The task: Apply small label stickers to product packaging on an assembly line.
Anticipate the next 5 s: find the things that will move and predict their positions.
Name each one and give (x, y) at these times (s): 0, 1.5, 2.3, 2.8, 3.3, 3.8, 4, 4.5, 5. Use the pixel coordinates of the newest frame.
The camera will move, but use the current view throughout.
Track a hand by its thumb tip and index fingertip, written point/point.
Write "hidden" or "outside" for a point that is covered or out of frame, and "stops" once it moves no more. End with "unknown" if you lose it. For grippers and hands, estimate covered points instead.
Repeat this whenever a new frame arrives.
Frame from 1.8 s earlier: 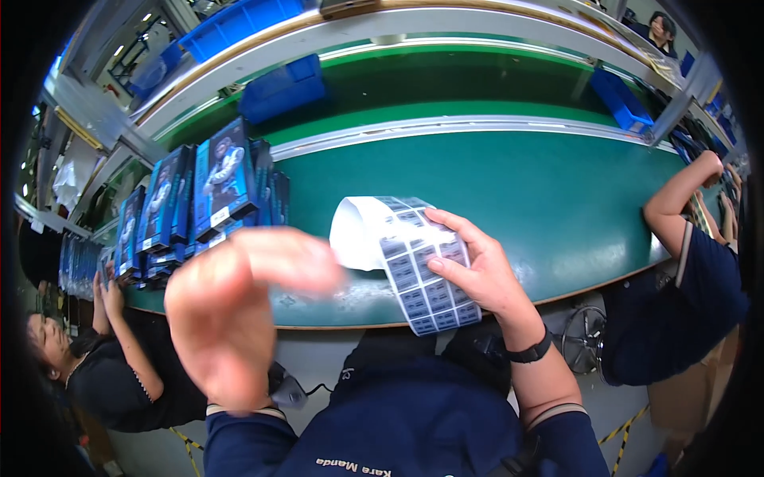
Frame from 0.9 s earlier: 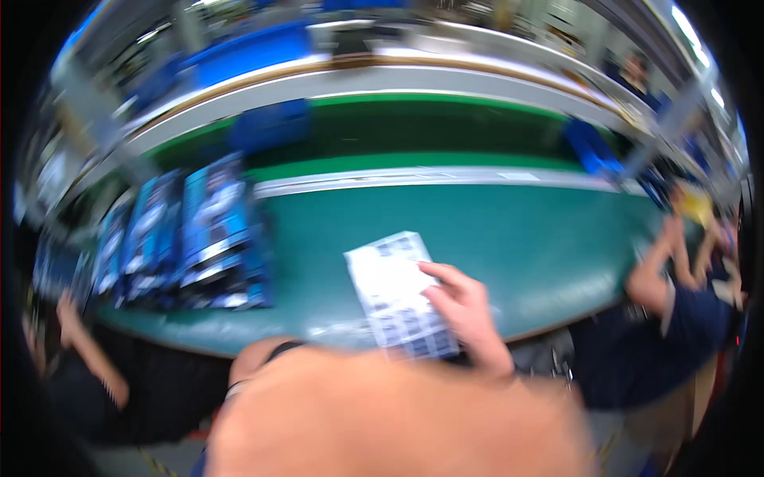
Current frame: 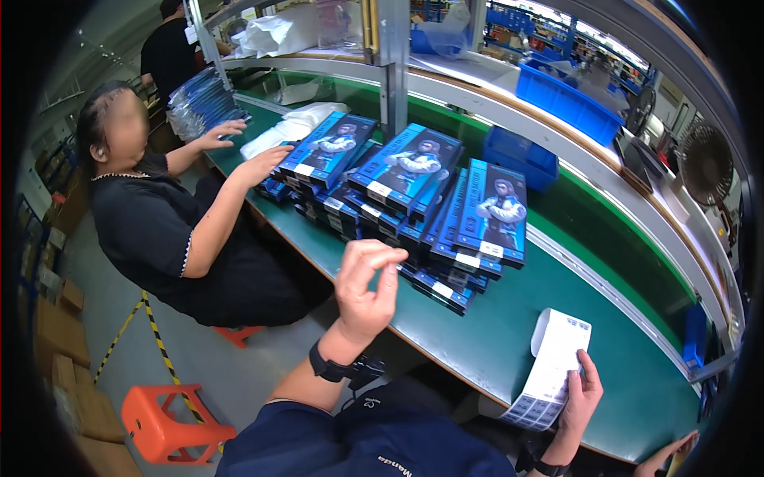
blue product box: (408, 165) (408, 165) (468, 164) (495, 199) (495, 199) (495, 199) hidden hidden hidden
blue product box: hidden hidden hidden (418, 173) (418, 173) (437, 144) (506, 188) (500, 190) (500, 190)
left hand: (392, 263)/(400, 255) (415, 224)/(349, 159) (458, 227)/(412, 159) (502, 273)/(476, 200) (418, 222)/(379, 168) (449, 216)/(413, 160) (509, 255)/(492, 191) (443, 233)/(401, 170) (403, 225)/(359, 172)

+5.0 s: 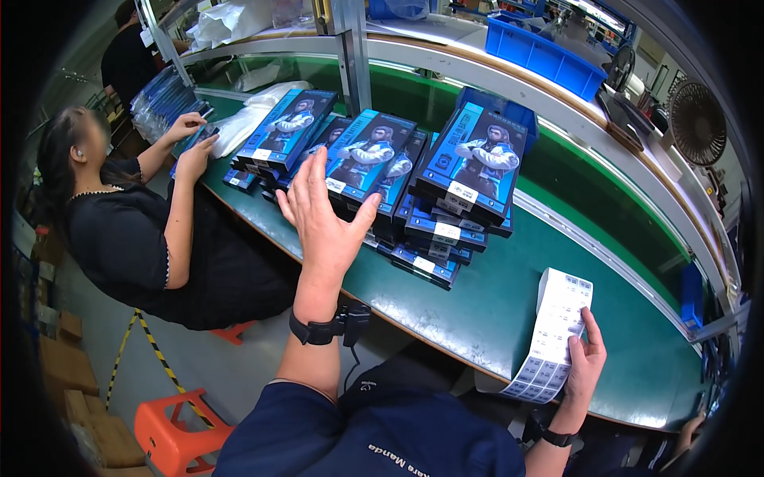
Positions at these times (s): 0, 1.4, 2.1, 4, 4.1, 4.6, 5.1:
blue product box: (368, 153) (350, 144) (334, 146) (334, 146) (334, 146) (325, 140) (324, 139)
stack of blue product boxes: (384, 215) (384, 215) (384, 215) (384, 215) (384, 215) (361, 201) (365, 194)
left hand: (376, 200)/(321, 149) (325, 191)/(315, 158) (386, 237)/(398, 195) (355, 250)/(364, 233) (364, 255)/(370, 237) (370, 242)/(363, 233) (359, 229)/(356, 224)

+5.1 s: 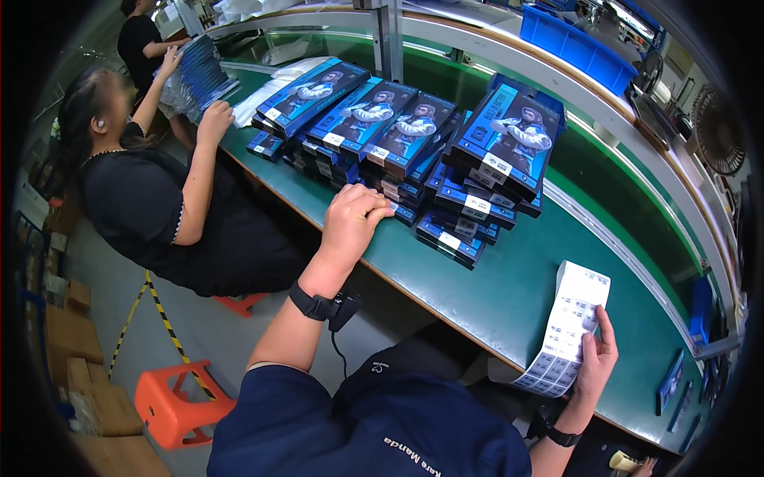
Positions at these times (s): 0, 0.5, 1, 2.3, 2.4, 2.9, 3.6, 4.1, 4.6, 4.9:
sheet of label stickers: (571, 329) (572, 337) (568, 336) (565, 336) (565, 336) (562, 337) (577, 376) (570, 384) (579, 384) (584, 381)
blue product box: (511, 131) (511, 131) (511, 131) (489, 136) (479, 133) (499, 136) stops
stack of blue product boxes: (475, 209) (475, 209) (475, 209) (458, 205) (450, 202) (473, 198) stops
blue product box: hidden (670, 382) (670, 382) (670, 382) (670, 382) (670, 382) (670, 382) (668, 366) (596, 324) (614, 334)
blue product box: hidden hidden hidden hidden hidden hidden (674, 399) (663, 378) (612, 307) (624, 313)
left hand: (387, 211)/(385, 205) (378, 206)/(376, 200) (370, 197)/(365, 191) (456, 255)/(429, 204) (450, 252)/(422, 201) (469, 284)/(469, 253) (573, 348)/(586, 320) (576, 351)/(584, 347) (587, 358)/(598, 350) (591, 355)/(605, 347)
right hand: (586, 335)/(598, 306) (586, 342)/(598, 316) (584, 343)/(595, 316) (579, 345)/(591, 316) (579, 345)/(590, 317) (579, 344)/(590, 318) (576, 403)/(594, 383) (645, 385)/(668, 381) (586, 377)/(612, 343) (617, 381)/(643, 357)

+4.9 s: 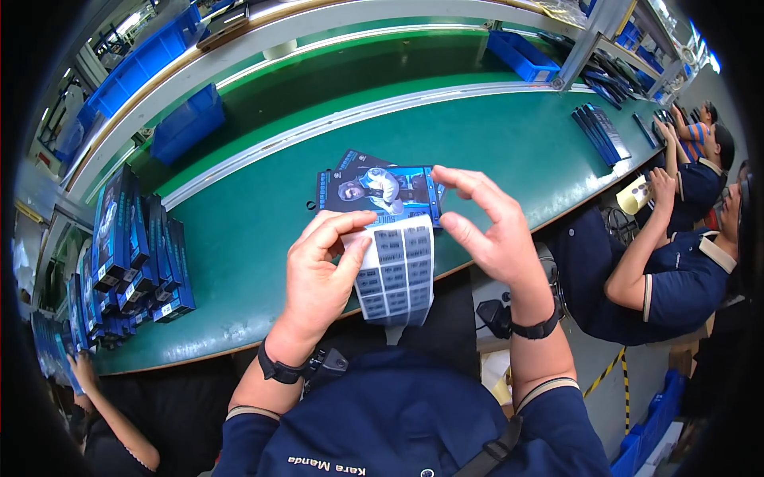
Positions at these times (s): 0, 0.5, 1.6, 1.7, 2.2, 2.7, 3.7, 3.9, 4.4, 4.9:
sheet of label stickers: (394, 270) (396, 286) (432, 281) (433, 276) (459, 287) (450, 303) (443, 321) (442, 322) (437, 336) (425, 338)
blue product box: (362, 167) (395, 210) stops
small label sticker: hidden hidden hidden hidden hidden hidden (423, 243) (426, 241) (414, 256) (502, 192)
left hand: (367, 242)/(371, 220) (348, 267)/(356, 224) (369, 277)/(378, 260) (370, 270)/(378, 250) (436, 299)/(443, 258) (447, 282)/(444, 276) (445, 293)/(438, 288) (443, 291)/(443, 286) (436, 305)/(430, 301) (402, 350)/(403, 326)
right hand: (442, 223)/(440, 171) (432, 289)/(426, 255) (542, 247)/(536, 239) (537, 291)/(533, 276) (466, 303)/(472, 264) (471, 291)/(481, 261) (455, 293)/(448, 246) (456, 294)/(451, 250) (441, 308)/(435, 267) (498, 244)/(518, 199)

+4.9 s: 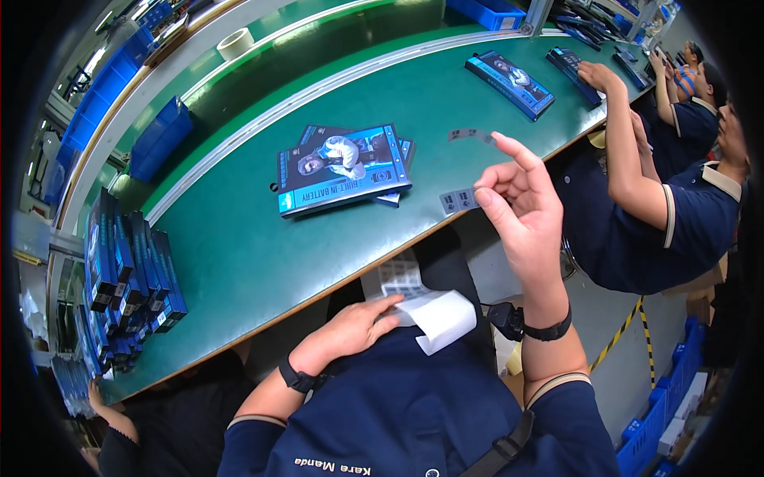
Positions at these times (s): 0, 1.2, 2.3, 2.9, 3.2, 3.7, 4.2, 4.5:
blue product box: (341, 168) (350, 170) (301, 142) (327, 185) (326, 185) (330, 187) (346, 198) (244, 199)
blue product box: (356, 175) (356, 175) (356, 175) (356, 175) (356, 175) (372, 171) (370, 202) (255, 206)
small label sticker: (469, 135) (406, 104) (418, 128) (413, 166) (412, 167) (418, 162) (388, 182) (344, 184)
small label sticker: (458, 200) (407, 154) (348, 148) (378, 170) (378, 171) (373, 176) (367, 182) (325, 184)
left hand: (400, 323)/(401, 298) (375, 212)/(393, 152) (325, 190)/(355, 135) (384, 217)/(380, 157) (387, 218)/(388, 155) (383, 216)/(396, 168) (384, 248)/(408, 190) (256, 216)/(268, 175)
right hand: (476, 193)/(489, 139) (415, 146)/(426, 103) (425, 143)/(433, 124) (424, 153)/(430, 156) (423, 156)/(428, 158) (430, 141)/(439, 133) (376, 187)/(351, 172) (445, 245)/(426, 247)

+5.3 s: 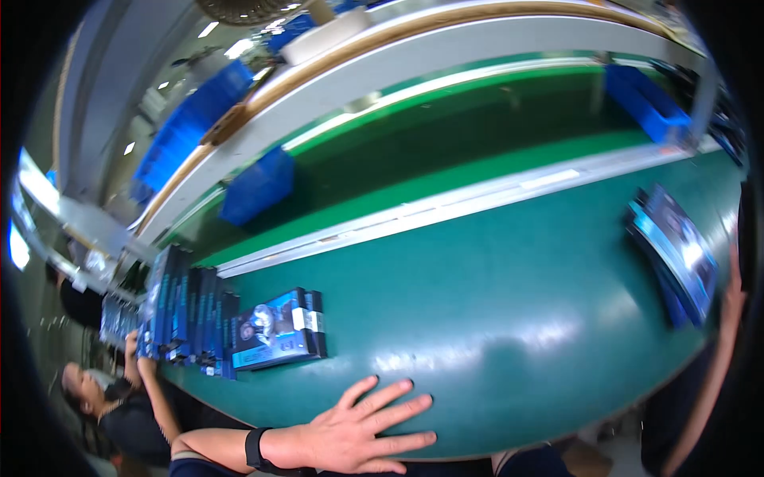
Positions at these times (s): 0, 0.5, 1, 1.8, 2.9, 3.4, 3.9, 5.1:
sheet of label stickers: hidden hidden hidden outside (465, 463) (463, 473) (450, 463) (443, 466)
small label sticker: hidden hidden hidden hidden hidden (500, 467) (490, 449) (451, 425)
left hand: (401, 471)/(429, 438) (394, 475)/(415, 452) (408, 468)/(431, 438) outside/(469, 459) (460, 476)/(474, 434) (471, 456)/(470, 447) (458, 431)/(455, 429) (447, 416)/(467, 413)
right hand: (498, 333)/(502, 331) (495, 329)/(500, 327) (503, 339)/(507, 337) outside/(537, 464) outside/(510, 446) (511, 465)/(516, 457) (503, 457)/(498, 454) (474, 461)/(455, 455)

